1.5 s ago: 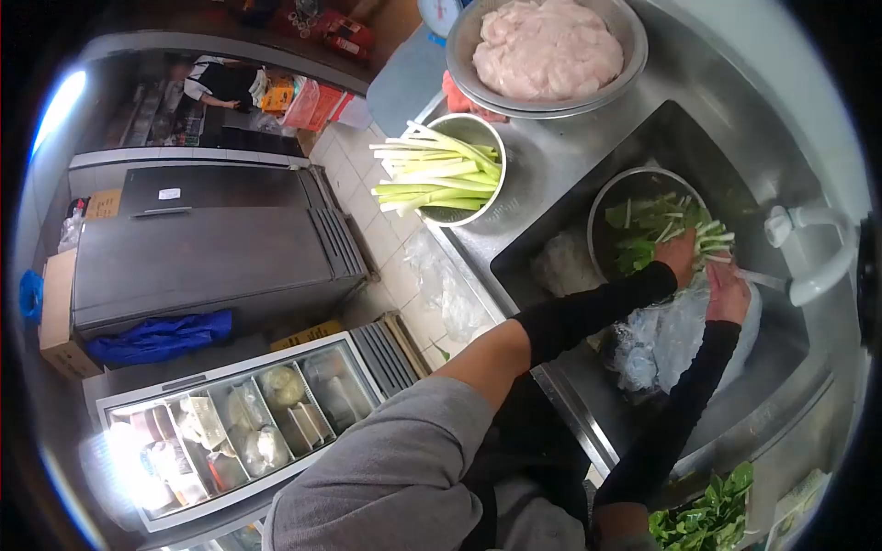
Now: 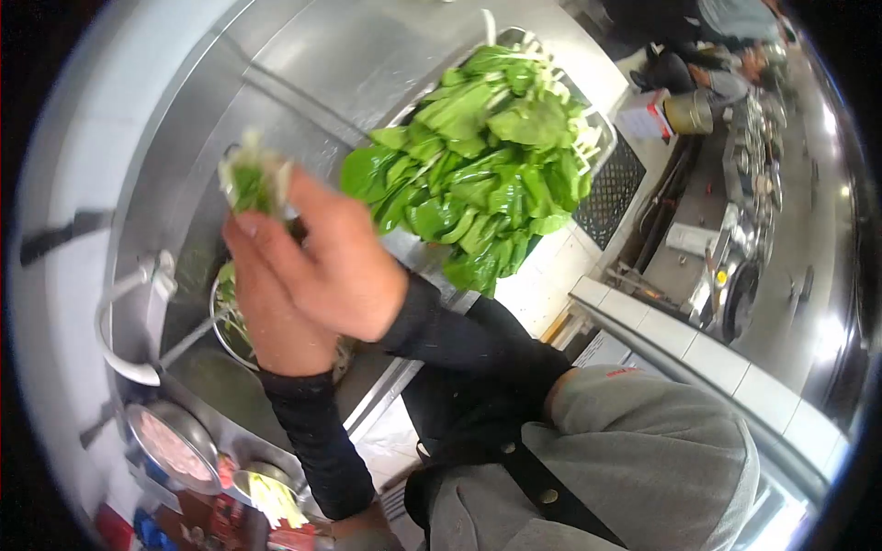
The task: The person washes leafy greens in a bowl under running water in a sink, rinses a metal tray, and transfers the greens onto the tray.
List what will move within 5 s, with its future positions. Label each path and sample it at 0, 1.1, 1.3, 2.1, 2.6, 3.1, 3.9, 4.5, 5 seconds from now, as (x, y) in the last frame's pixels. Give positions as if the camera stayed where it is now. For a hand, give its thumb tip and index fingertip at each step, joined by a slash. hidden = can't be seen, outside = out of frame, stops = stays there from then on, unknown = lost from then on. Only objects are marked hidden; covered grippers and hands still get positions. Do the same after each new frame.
bunch of leafy greens: hidden hidden hidden (248, 316) (260, 297) (221, 309) (220, 316) (239, 328) (244, 325)
left hand: (315, 238)/(264, 190) (536, 131)/(507, 55) (275, 259)/(260, 242) (238, 308)/(232, 319) (256, 292)/(249, 301) (210, 290)/(211, 307) (223, 302)/(210, 309) (258, 329)/(231, 326) (262, 341)/(234, 330)
right hand: (259, 227)/(261, 180) (609, 148)/(602, 126) (345, 266)/(327, 256) (256, 320)/(247, 304) (279, 310)/(270, 292) (228, 317)/(227, 301) (244, 318)/(234, 304) (209, 327)/(212, 321) (209, 323)/(199, 305)

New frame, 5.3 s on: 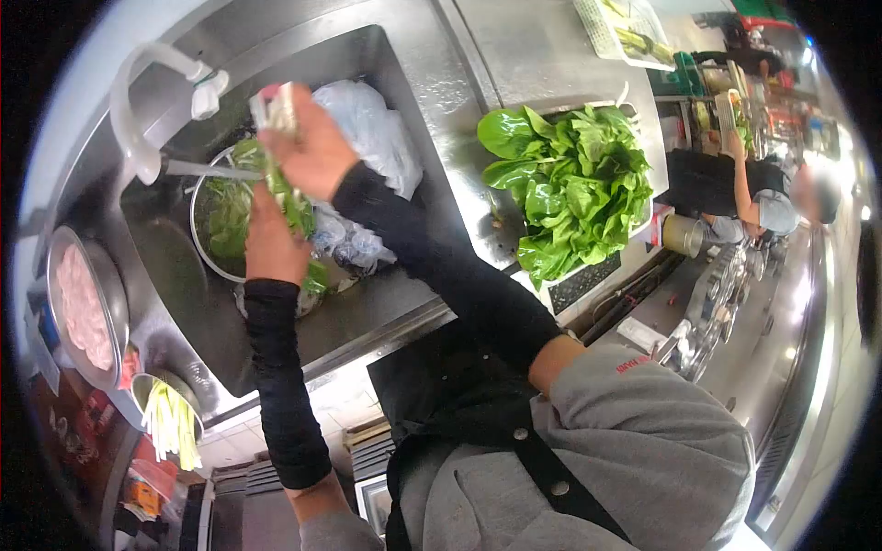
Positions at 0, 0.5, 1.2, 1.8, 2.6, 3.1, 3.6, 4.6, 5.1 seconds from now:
bunch of leafy greens: (287, 179) (733, 165) (602, 153) hidden hidden hidden hidden hidden hidden
bunch of leafy greens: hidden hidden hidden hidden (265, 194) (277, 161) (263, 163) (291, 147) (289, 156)
left hand: (290, 224)/(268, 180) (680, 173)/(681, 149) (640, 218)/(658, 153) (207, 207)/(206, 209) (237, 194)/(238, 200) (248, 163)/(229, 175) (230, 172)/(240, 164) (257, 187)/(225, 176) (274, 217)/(221, 198)
right hand: (270, 139)/(275, 104) (729, 140)/(726, 125) (647, 141)/(641, 127) (301, 190)/(301, 167) (239, 229)/(243, 194) (241, 198)/(239, 179) (216, 212)/(211, 185) (212, 167)/(245, 154) (219, 195)/(229, 189)

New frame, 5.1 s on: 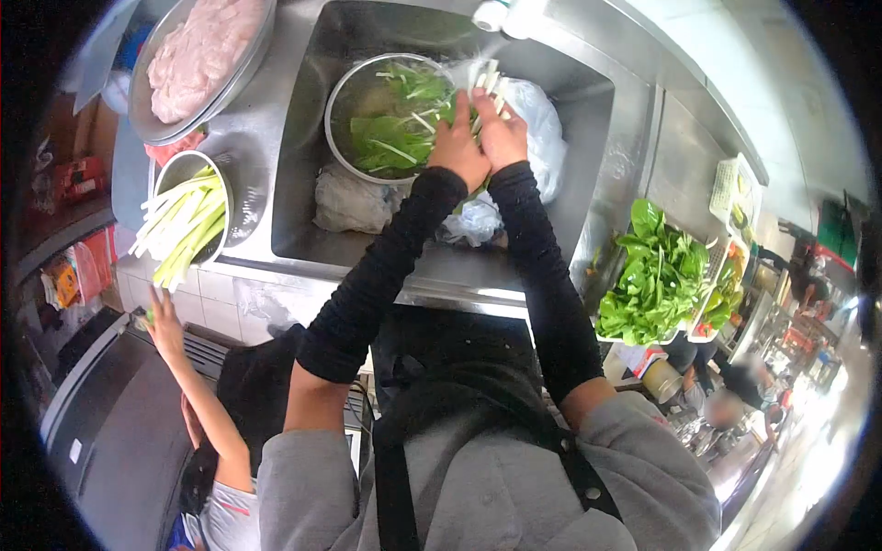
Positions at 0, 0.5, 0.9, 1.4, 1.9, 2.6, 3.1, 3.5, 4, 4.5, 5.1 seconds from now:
bunch of leafy greens: (480, 110) (663, 236) (654, 263) (636, 260) (636, 260) hidden hidden hidden hidden hidden hidden
bunch of leafy greens: hidden (406, 121) (406, 121) (406, 121) (406, 121) (406, 121) (406, 121) (417, 118) (466, 91) (473, 123) (746, 298)
left hand: (496, 147)/(460, 94) (710, 330)/(727, 297) (691, 320)/(711, 298) (674, 321)/(702, 300) (677, 318)/(707, 298) (694, 353)/(732, 327) (398, 96)/(401, 84) (437, 89)/(434, 81) (451, 84)/(452, 75) (461, 133)/(452, 113) (754, 331)/(756, 296)
right hand: (482, 94)/(478, 97) (735, 316)/(732, 300) (705, 325)/(697, 325) (689, 306)/(699, 300) (713, 267)/(721, 253) (764, 277)/(755, 257) (411, 158)/(403, 162) (433, 111)/(417, 113) (454, 90)/(458, 87) (461, 135)/(462, 130) (736, 308)/(729, 300)

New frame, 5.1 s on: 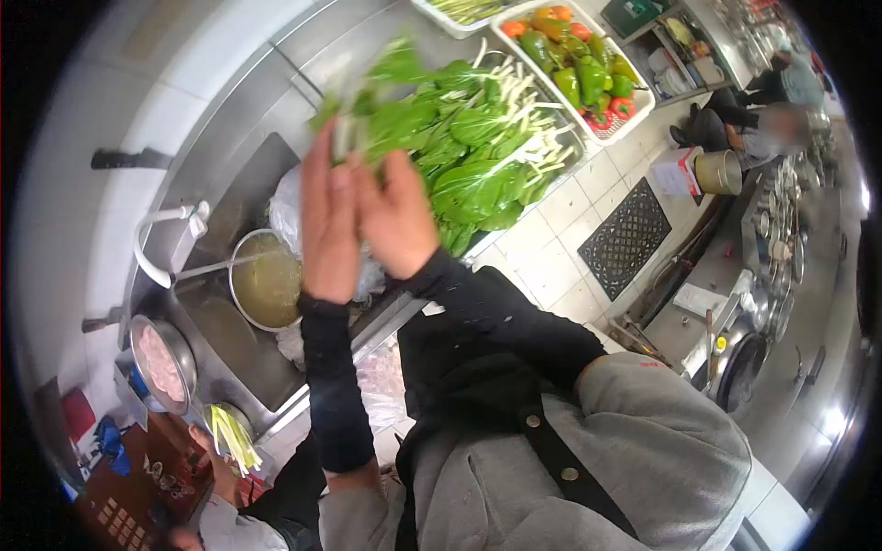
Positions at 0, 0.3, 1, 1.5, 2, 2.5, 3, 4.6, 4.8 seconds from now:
bunch of leafy greens: (369, 124) (494, 122) (457, 132) hidden hidden hidden hidden hidden hidden
left hand: (338, 169)/(329, 129) (498, 127)/(491, 102) (492, 176)/(482, 113) (389, 215)/(347, 158) (252, 275)/(232, 261) (260, 250)/(261, 249) (249, 260)/(256, 254) (266, 321)/(269, 323) (263, 328)/(264, 330)
right hand: (354, 164)/(359, 163) (503, 125)/(512, 127) (494, 118)/(486, 95) (369, 125)/(367, 93) (288, 285)/(281, 276) (289, 272)/(287, 265) (248, 260)/(250, 256) (308, 278)/(309, 279) (321, 276)/(328, 279)

